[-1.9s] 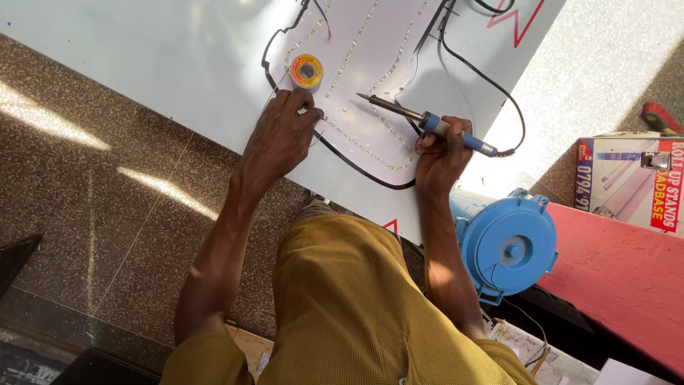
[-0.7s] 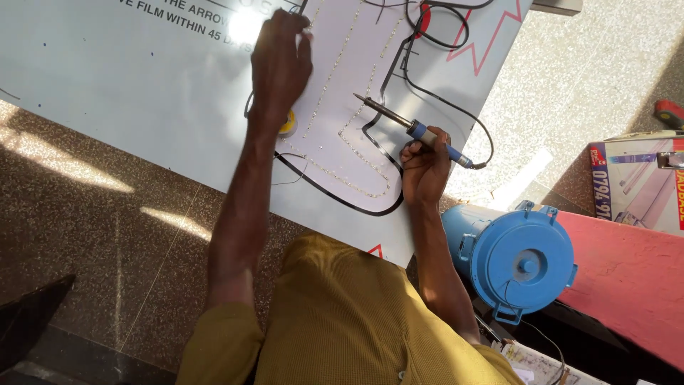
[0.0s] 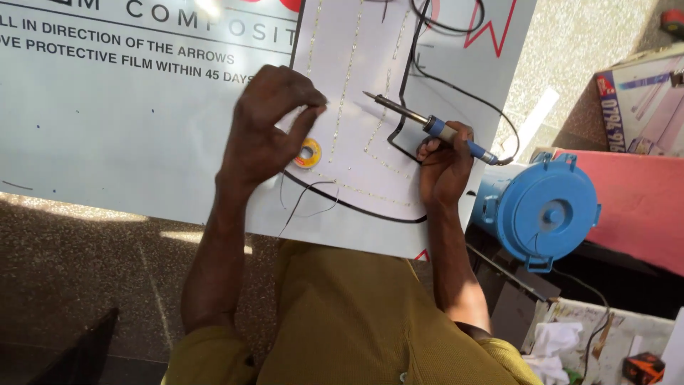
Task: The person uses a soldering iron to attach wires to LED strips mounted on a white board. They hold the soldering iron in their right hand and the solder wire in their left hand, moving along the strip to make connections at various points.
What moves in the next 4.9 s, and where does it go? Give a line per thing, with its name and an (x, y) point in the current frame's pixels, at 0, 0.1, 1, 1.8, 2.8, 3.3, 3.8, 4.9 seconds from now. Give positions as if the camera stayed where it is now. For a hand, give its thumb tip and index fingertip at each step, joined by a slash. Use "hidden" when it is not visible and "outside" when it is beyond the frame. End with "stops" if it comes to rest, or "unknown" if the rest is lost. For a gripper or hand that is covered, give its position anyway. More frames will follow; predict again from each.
blue-handled soldering iron: (436, 127) (435, 141) (419, 174) (403, 204) (403, 202) (407, 199) (410, 200) (420, 190)
yellow solder wire spool: (308, 153) (308, 153) (308, 153) (308, 153) (308, 153) (308, 153) (308, 153) (154, 100)
short blue wire: hidden hidden (300, 121) (299, 119) (302, 120) (304, 119) (306, 121) (310, 137)
left hand: (316, 103)/(320, 105) (344, 151)/(345, 154) (314, 173)/(323, 174) (308, 172)/(319, 173) (311, 170)/(318, 172) (316, 174)/(318, 176) (311, 177)/(315, 178) (177, 103)/(139, 82)
right hand: (462, 132)/(449, 127) (463, 151)/(447, 140) (446, 187)/(434, 175) (425, 207)/(416, 204) (426, 205)/(417, 202) (433, 202)/(421, 201) (437, 204)/(425, 202) (451, 194)/(434, 191)

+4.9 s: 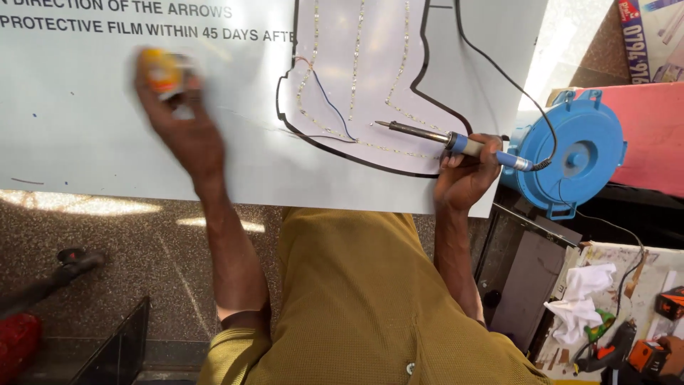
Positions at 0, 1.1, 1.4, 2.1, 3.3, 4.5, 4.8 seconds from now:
blue-handled soldering iron: (457, 143) (631, 62) (604, 22) outside outside outside outside
yellow solder wire spool: (162, 73) (489, 141) (473, 113) (469, 12) (453, 5) stops
left hand: (189, 72)/(144, 52) (527, 151)/(488, 132) (507, 114)/(472, 100) (496, 6)/outside outside outside outside
right hand: (493, 144)/(472, 143) (641, 95)/(639, 73) (602, 54)/(617, 31) outside outside outside outside

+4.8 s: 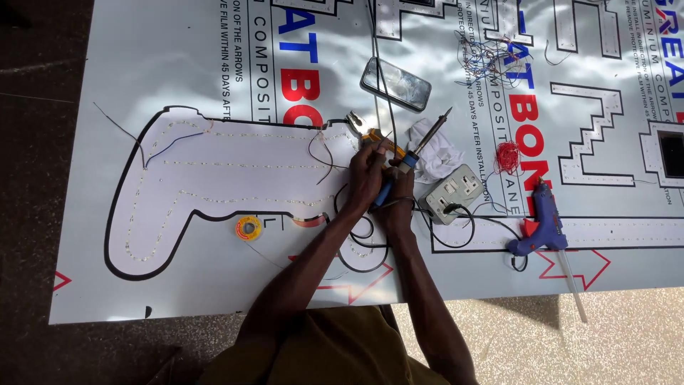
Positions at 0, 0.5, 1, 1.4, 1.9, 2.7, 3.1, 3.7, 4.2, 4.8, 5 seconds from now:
blue-handled soldering iron: (409, 160) (395, 148) (408, 166) (371, 188) (392, 197) (400, 186) (409, 158) (406, 208) (394, 217) stops
short blue wire: hidden (313, 139) (287, 143) (272, 161) stops
left hand: (383, 146)/(392, 145) (310, 152)/(316, 151) (290, 172)/(291, 155) (273, 228)/(277, 220) (342, 268)/(340, 271) (374, 178)/(372, 182) (354, 169)/(356, 174) (351, 176)/(352, 178) stops
right hand: (371, 175)/(378, 160) (373, 182)/(378, 164) (390, 188)/(389, 179) (357, 209)/(353, 205) (377, 217)/(374, 210) (377, 204)/(381, 191) (394, 184)/(388, 169) (413, 223)/(412, 211) (398, 229)/(402, 224) stops

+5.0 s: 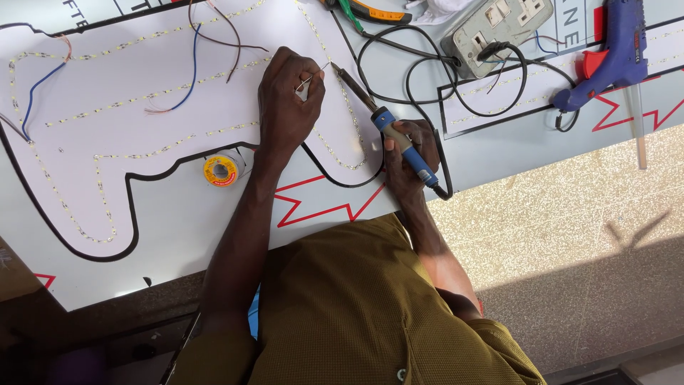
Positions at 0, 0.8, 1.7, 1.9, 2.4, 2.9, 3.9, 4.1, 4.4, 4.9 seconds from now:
right hand: (392, 140)/(398, 129) (395, 137)/(399, 126) (394, 138)/(400, 123) (396, 137)/(400, 124) (398, 137)/(402, 123) (399, 136)/(402, 125) (397, 136)/(405, 124) (398, 137)/(406, 125) (403, 139)/(409, 127) (406, 143)/(408, 124)

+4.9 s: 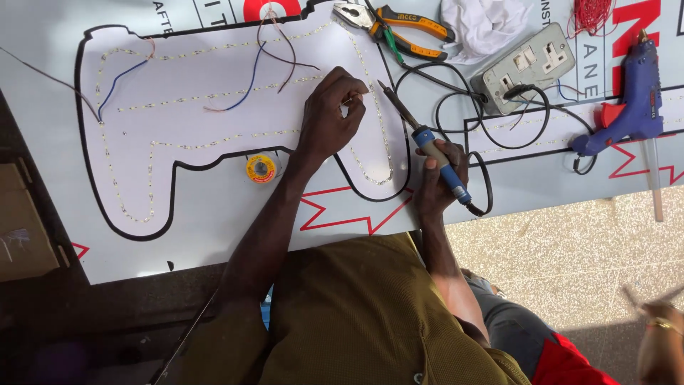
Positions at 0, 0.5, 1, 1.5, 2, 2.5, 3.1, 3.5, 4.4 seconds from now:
blue-handled soldering iron: (423, 137) (423, 139) (423, 138) (422, 139) (425, 138) (418, 127) (408, 62) (416, 58) (460, 58)
yellow solder wire spool: (261, 169) (263, 138) (258, 105) (247, 102) (226, 15) (231, 19) stops
short blue wire: (250, 86) (250, 86) (250, 86) (250, 86) (250, 86) (290, 79) (370, 114) (372, 95) (374, 75)
left hand: (354, 100)/(364, 94) (174, 16)/(174, 15) (239, 61)/(188, 24) (268, 108)/(244, 80) (245, 30)/outside (289, 74)/(288, 76) (366, 112)/(363, 112) (367, 100)/(365, 106) (371, 88)/(371, 93)
right hand: (433, 160)/(435, 144) (430, 165)/(434, 146) (429, 163)/(434, 145) (426, 164)/(432, 148) (425, 167)/(432, 148) (409, 145)/(430, 137) (395, 109)/(392, 93) (404, 95)/(397, 81) (503, 36)/(484, 47)

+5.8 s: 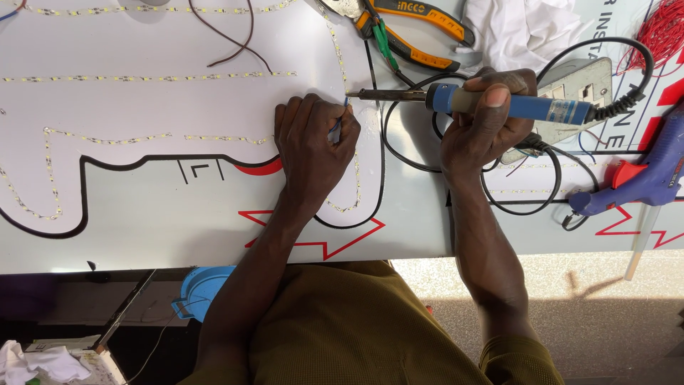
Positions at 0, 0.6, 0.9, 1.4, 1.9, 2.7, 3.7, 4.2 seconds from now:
blue-handled soldering iron: (454, 99) (459, 92) (458, 92) (458, 94) (458, 92) (457, 93) (467, 80) (488, 80)
short blue wire: (344, 108) (345, 107) (346, 108) (343, 110) (345, 105) (345, 107) (315, 158) (315, 158)
short brown wire: (250, 32) (250, 32) (250, 32) (250, 32) (250, 32) (250, 32) (250, 32) (168, 96)
left hand: (341, 110)/(339, 118) (339, 114)/(339, 116) (343, 111)/(338, 120) (339, 109)/(336, 119) (341, 111)/(338, 120) (339, 112)/(336, 123) (213, 88)/(193, 56) (101, 103)/(95, 94)
right hand: (502, 89)/(474, 93) (518, 82)/(481, 89) (513, 81)/(481, 87) (516, 83)/(483, 91) (517, 82)/(481, 86) (518, 84)/(481, 87) (545, 80)/(497, 72) (568, 80)/(512, 71)

